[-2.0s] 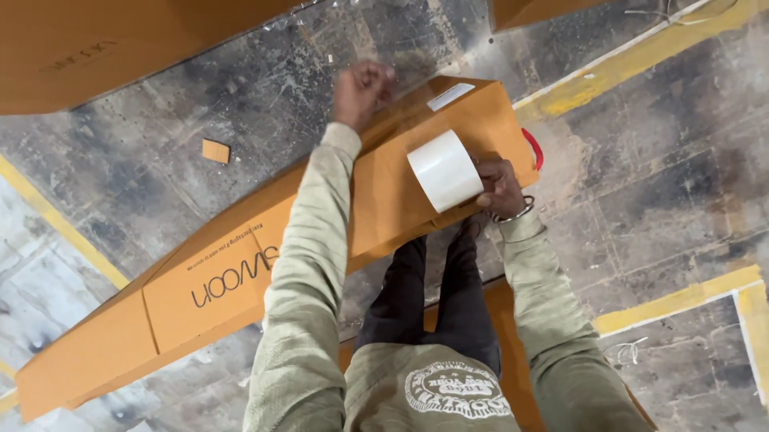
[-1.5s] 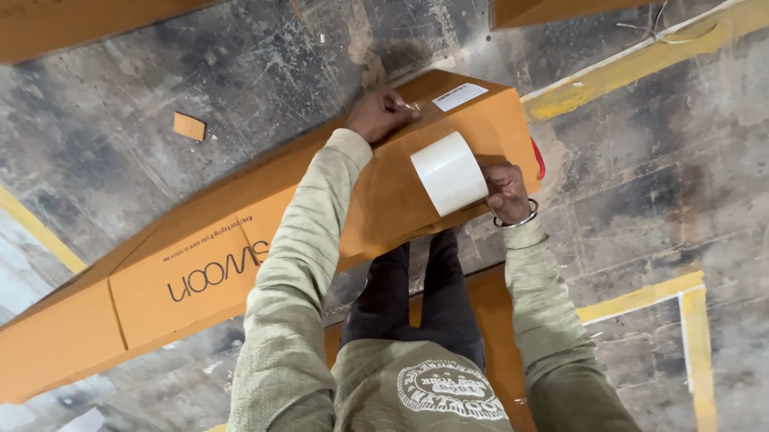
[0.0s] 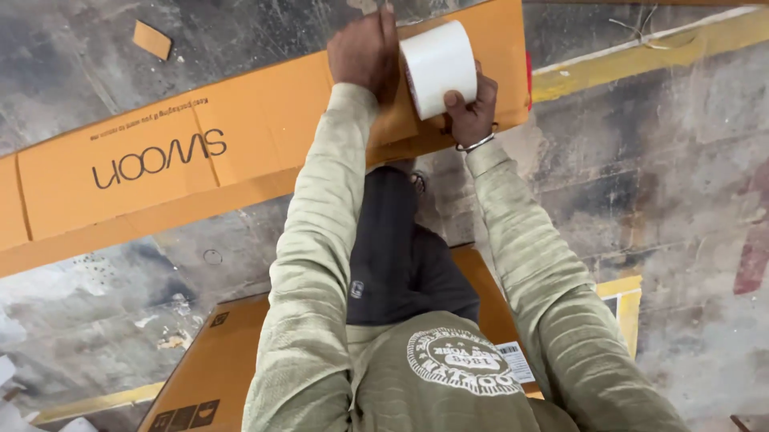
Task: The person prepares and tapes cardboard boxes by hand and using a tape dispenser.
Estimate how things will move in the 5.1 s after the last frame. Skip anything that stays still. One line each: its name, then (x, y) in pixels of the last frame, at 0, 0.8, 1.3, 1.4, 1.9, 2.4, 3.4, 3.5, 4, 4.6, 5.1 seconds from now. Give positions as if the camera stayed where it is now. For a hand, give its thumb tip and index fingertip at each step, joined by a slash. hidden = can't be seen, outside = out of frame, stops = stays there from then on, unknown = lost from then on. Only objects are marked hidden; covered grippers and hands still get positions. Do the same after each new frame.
roll of clear packing tape: (439, 68) (451, 168) (430, 169) (428, 171) (418, 179) (430, 195) (303, 176) (299, 179) (312, 241) (227, 191) (254, 209)
long orange Swoon cardboard box: (178, 158) (176, 166) (177, 174) (162, 140) (162, 140) (162, 140) (192, 138) (160, 141) (174, 105) (181, 114) (184, 125)
left hand: (389, 20)/(382, 23) (474, 57)/(433, 37) (457, 79)/(426, 34) (450, 130)/(451, 112) (441, 154)/(442, 149) (436, 148)/(458, 132) (410, 13)/outside (355, 59)/outside (153, 147)/(123, 86) (162, 163)/(136, 98) (159, 211)/(153, 145)
right hand: (449, 91)/(445, 75) (443, 176)/(445, 163) (421, 167)/(429, 150) (420, 144)/(423, 127) (425, 155)/(428, 148) (445, 189)/(447, 177) (323, 169)/(325, 161) (319, 171)/(324, 161) (339, 244)/(339, 232) (229, 190)/(244, 184) (265, 225)/(285, 229)

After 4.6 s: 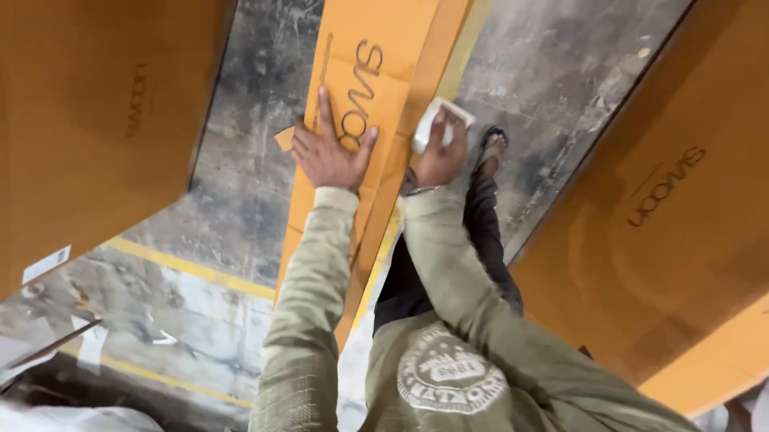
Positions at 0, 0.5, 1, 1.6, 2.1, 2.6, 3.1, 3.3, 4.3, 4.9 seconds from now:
roll of clear packing tape: (440, 127) (472, 127) (451, 86) (395, 215) (465, 86) outside (370, 119) (368, 125) (347, 148) (389, 144)
long orange Swoon cardboard box: (358, 94) (367, 92) (361, 91) (351, 97) (372, 109) (362, 95) (349, 110) (349, 110) (397, 94) (411, 93)
left hand: (381, 133)/(325, 93) (413, 176)/(365, 115) (406, 178)/(363, 119) (401, 170)/(359, 118) (416, 168)/(376, 115) (409, 166)/(370, 109) (346, 138)/(325, 114) (347, 125)/(340, 104) (326, 99)/(321, 105) (329, 66)/(335, 75)
right hand: (442, 119)/(446, 110) (497, 127)/(517, 113) (469, 80)/(467, 71) (408, 195)/(405, 190) (488, 80)/(493, 68) outside (353, 83)/(349, 80) (352, 90)/(337, 80) (338, 150)/(341, 109) (386, 149)/(399, 125)

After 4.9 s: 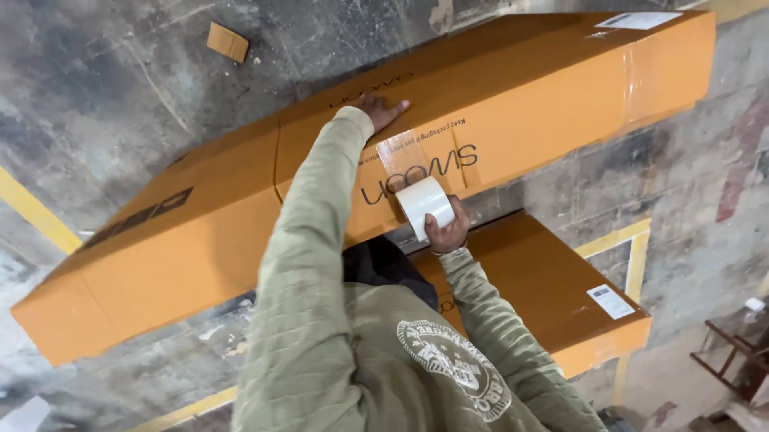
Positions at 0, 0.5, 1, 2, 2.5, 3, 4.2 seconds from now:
roll of clear packing tape: (424, 208) (425, 200) (428, 202) (426, 230) (426, 229) (427, 229) (380, 211)
long orange Swoon cardboard box: (428, 168) (416, 153) (408, 137) (423, 185) (404, 155) (404, 155) (421, 164)
left hand: (408, 104)/(387, 98) (409, 125)/(401, 114) (419, 123)/(402, 114) (459, 200)/(427, 169) (437, 232)/(438, 225) (414, 203)/(411, 201) (424, 131)/(408, 108)
right hand: (425, 213)/(437, 201) (425, 202)/(433, 192) (429, 202)/(434, 193) (421, 231)/(421, 222) (403, 204)/(406, 201) (407, 224)/(412, 227) (392, 199)/(398, 192)

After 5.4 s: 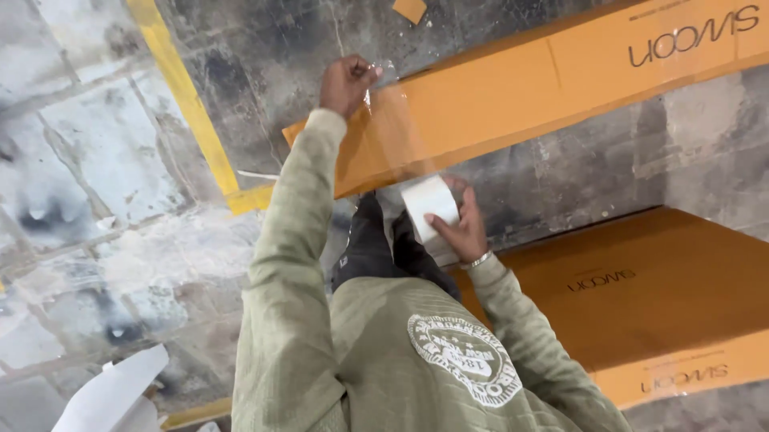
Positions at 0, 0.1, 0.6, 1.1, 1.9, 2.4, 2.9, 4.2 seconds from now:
roll of clear packing tape: (430, 208) (420, 187) (403, 174) (406, 169) (405, 171) (402, 188) (403, 204) (377, 195)
long orange Swoon cardboard box: (699, 38) (699, 38) (699, 38) (634, 40) hidden hidden hidden hidden
left hand: (379, 68)/(372, 70) (380, 67)/(370, 63) (393, 88)/(379, 66) (365, 91)/(354, 107) (352, 86)/(342, 96) (368, 100)/(341, 95) (406, 202)/(418, 193) (403, 108)/(386, 80)
right hand: (426, 214)/(446, 175) (417, 192)/(439, 154) (400, 167)/(411, 167) (409, 181)/(417, 170) (406, 167)/(402, 159) (397, 184)/(400, 176) (404, 208)/(414, 180) (385, 187)/(389, 178)

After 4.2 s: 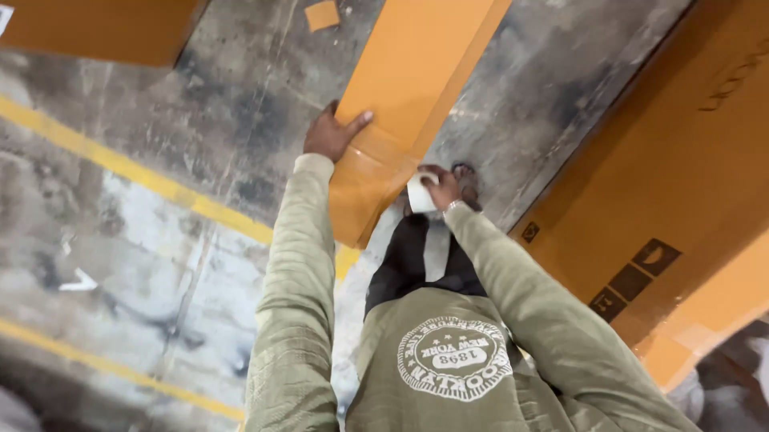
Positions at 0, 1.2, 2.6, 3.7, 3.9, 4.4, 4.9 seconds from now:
roll of clear packing tape: (423, 192) outside hidden (551, 85) (514, 58) (501, 68) outside
left hand: (370, 118)/(343, 104) outside (531, 49)/(526, 26) (496, 52)/(513, 6) outside outside outside
right hand: (423, 180)/(421, 169) outside (490, 75)/(510, 70) (558, 77)/(555, 60) (524, 52)/(527, 32) (500, 61)/(499, 44) outside

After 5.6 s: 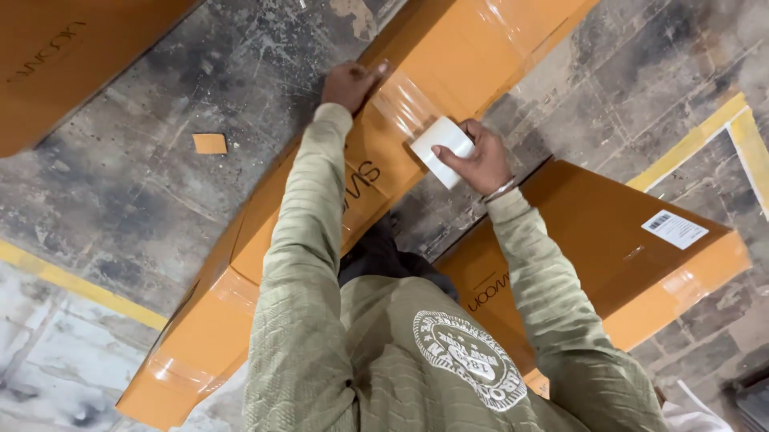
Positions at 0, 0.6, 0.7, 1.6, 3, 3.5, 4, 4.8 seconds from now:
roll of clear packing tape: (442, 151) (448, 152) (447, 147) hidden (430, 162) (482, 195) (593, 111) outside
long orange Swoon cardboard box: (342, 198) (351, 199) (351, 190) (360, 212) (348, 197) stops
left hand: (384, 70)/(364, 76) (410, 158)/(378, 116) (433, 194)/(394, 140) (493, 180)/(491, 169) (411, 83)/(384, 71) (411, 94)/(391, 69) (557, 90)/(549, 92) outside
right hand: (436, 149)/(451, 141) (447, 148)/(458, 141) (441, 146)/(452, 135) (458, 153)/(446, 145) (447, 147)/(445, 139) (484, 190)/(477, 170) (577, 158)/(645, 81) outside

